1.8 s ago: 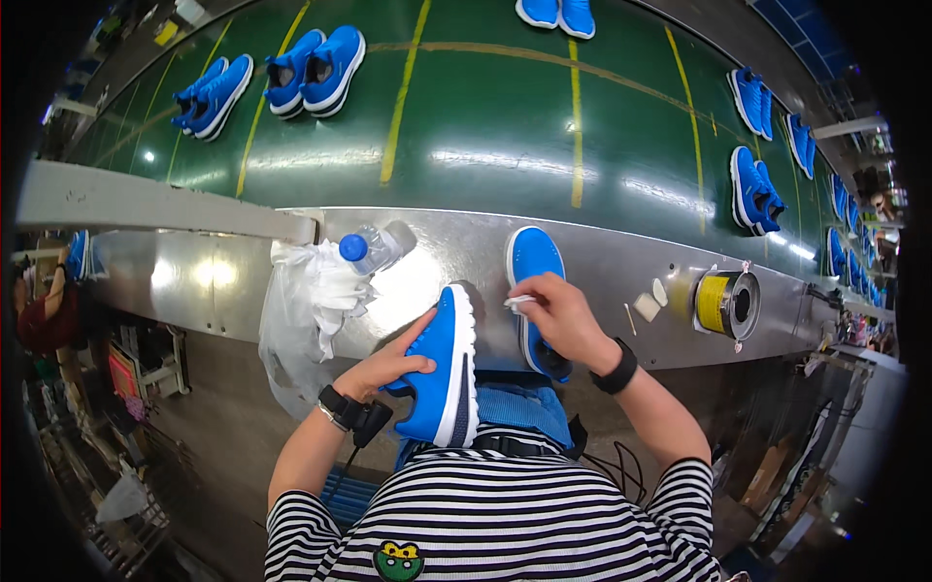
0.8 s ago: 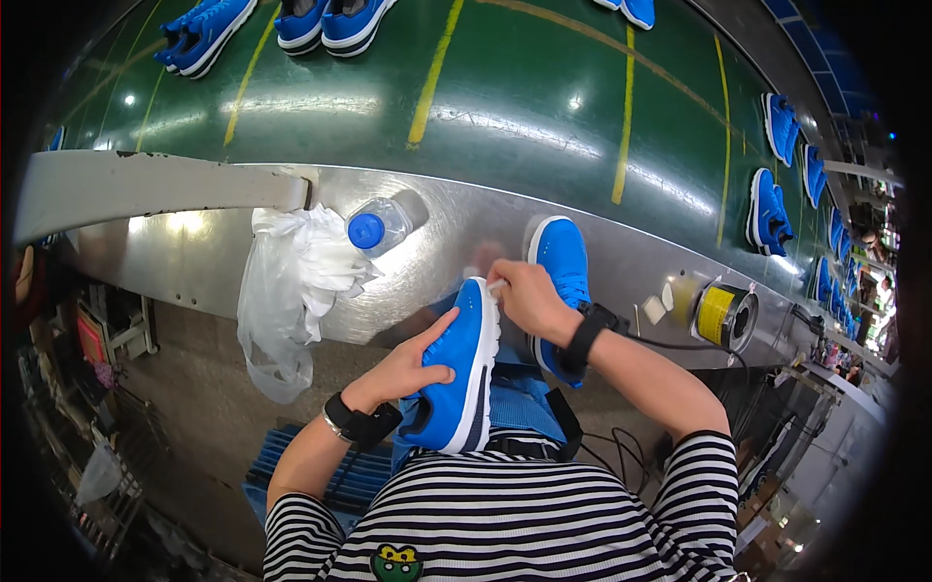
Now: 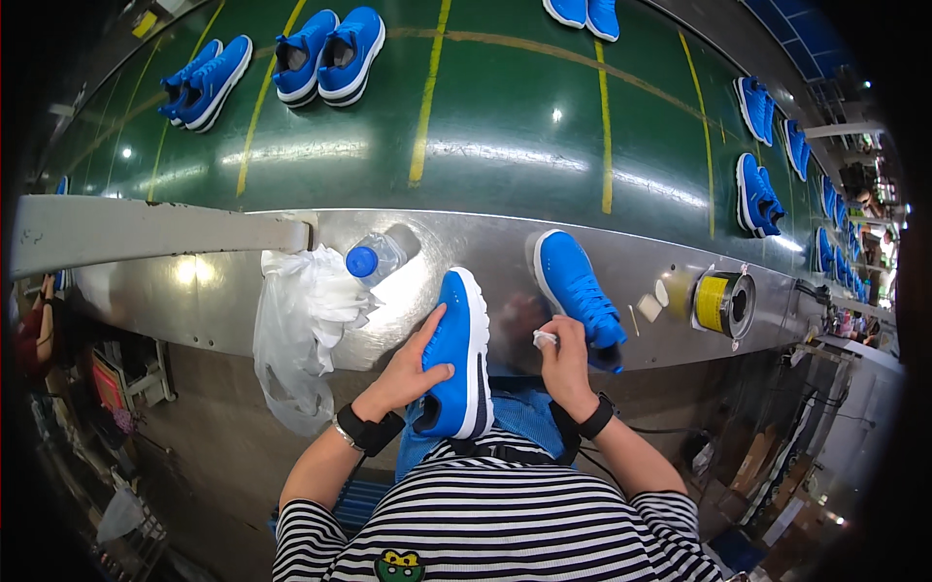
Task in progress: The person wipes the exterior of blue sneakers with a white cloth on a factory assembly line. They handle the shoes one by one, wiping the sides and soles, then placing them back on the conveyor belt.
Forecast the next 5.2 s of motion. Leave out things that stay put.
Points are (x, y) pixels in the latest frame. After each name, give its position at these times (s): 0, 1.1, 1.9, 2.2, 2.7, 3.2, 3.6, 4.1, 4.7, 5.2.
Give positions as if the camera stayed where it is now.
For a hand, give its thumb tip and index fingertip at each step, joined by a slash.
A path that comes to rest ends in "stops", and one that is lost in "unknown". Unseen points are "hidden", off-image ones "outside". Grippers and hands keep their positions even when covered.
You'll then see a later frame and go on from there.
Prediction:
blue sneaker with white sole: (457, 354) (451, 357) (449, 359) (448, 359) (448, 360) (447, 360) (446, 359) (447, 360) (446, 356) (452, 329)
small white cloth: (545, 339) (473, 296) (479, 309) (481, 312) (476, 295) (477, 315) (476, 319) (483, 331) (470, 370) (612, 345)
left hand: (450, 372)/(442, 307) (455, 363)/(446, 288) (452, 366)/(444, 291) (451, 367)/(441, 292) (449, 367)/(438, 292) (447, 366)/(437, 292) (447, 365)/(436, 291) (447, 366)/(437, 292) (451, 354)/(432, 285) (440, 348)/(444, 288)
right hand: (541, 337)/(544, 331) (470, 293)/(474, 289) (489, 307)/(484, 301) (490, 311)/(485, 307) (487, 303)/(482, 297) (486, 310)/(483, 305) (487, 315)/(484, 310) (476, 326)/(475, 322) (478, 375)/(475, 370) (616, 347)/(614, 341)

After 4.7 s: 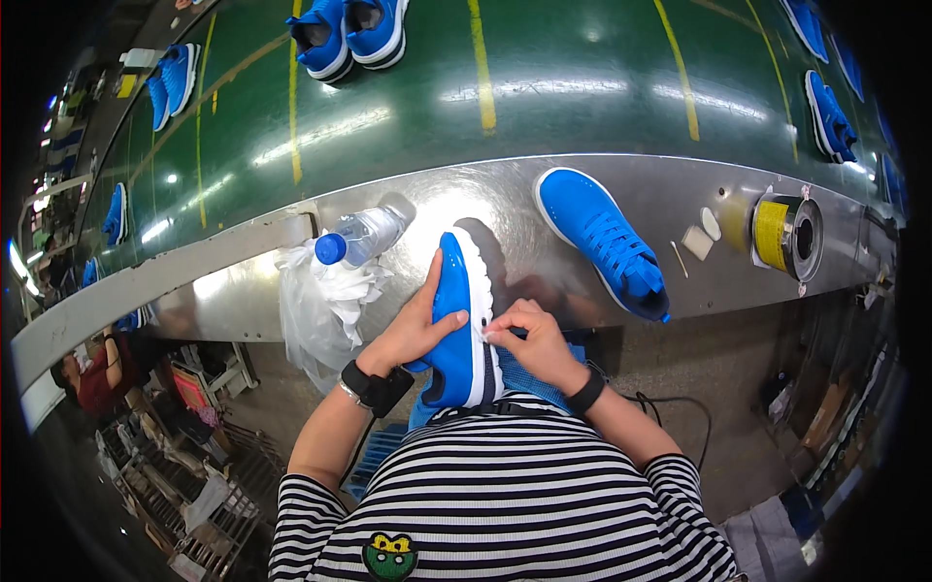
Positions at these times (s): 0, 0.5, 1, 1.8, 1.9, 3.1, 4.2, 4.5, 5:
blue sneaker with white sole: (462, 320) (456, 293) (459, 277) (485, 249) (485, 251) (491, 246) (491, 242) (491, 246) (490, 253)
blue sneaker with white sole: (601, 240) (601, 240) (601, 240) (601, 240) (601, 240) (601, 240) (601, 240) (582, 247) (586, 261)
small white cloth: (488, 333) (631, 299) (699, 235) (706, 226) stops
cotton swab: (679, 259) (679, 259) (679, 259) (679, 259) (679, 259) hidden (720, 230) stops
left hand: (462, 318)/(436, 249) (434, 317)/(445, 250) (416, 275)/(441, 245) (485, 288)/(436, 245) (483, 304)/(437, 255) (436, 248)/(447, 240) (440, 244)/(453, 240) (469, 254)/(455, 229) (459, 270)/(455, 240)
right hand: (497, 338)/(493, 333) (636, 303)/(633, 295) (704, 240)/(706, 229) (700, 244)/(718, 224) (691, 252)/(709, 228) (642, 243)/(635, 228) (715, 238)/(717, 235) (611, 267)/(612, 228) (614, 286)/(606, 234)

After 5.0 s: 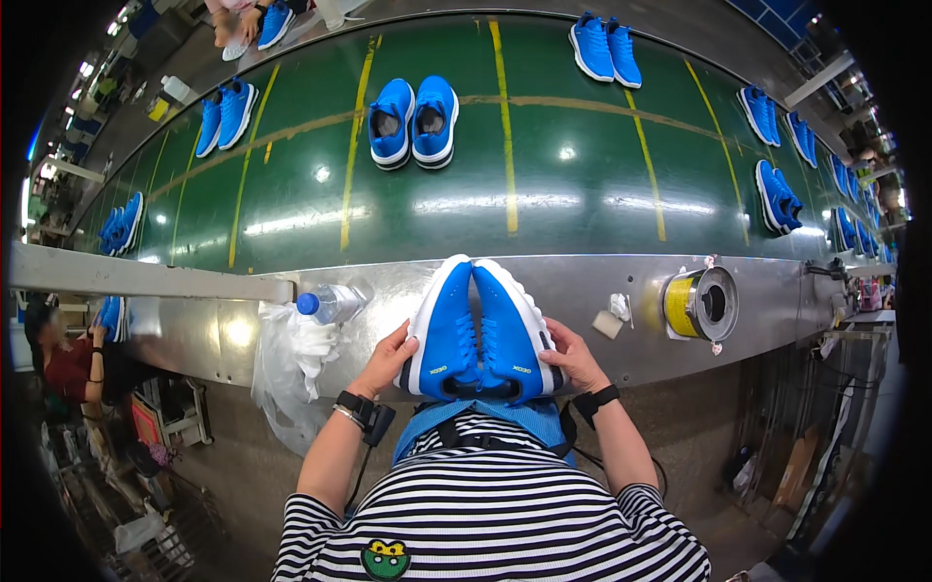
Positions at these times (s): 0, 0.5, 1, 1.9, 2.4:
blue sneaker with white sole: (441, 330) (439, 331) (424, 293) (532, 181) (545, 141)
blue sneaker with white sole: (511, 332) (517, 332) (522, 296) (616, 193) (602, 174)
left hand: (416, 341)/(415, 320) (409, 332)/(422, 321) (388, 277)/(412, 279) (513, 180)/(539, 181) (534, 140)/(565, 145)
right hand: (538, 356)/(536, 318) (551, 348)/(537, 323) (557, 293)/(539, 291) (645, 202)/(618, 193) (624, 197)/(609, 203)

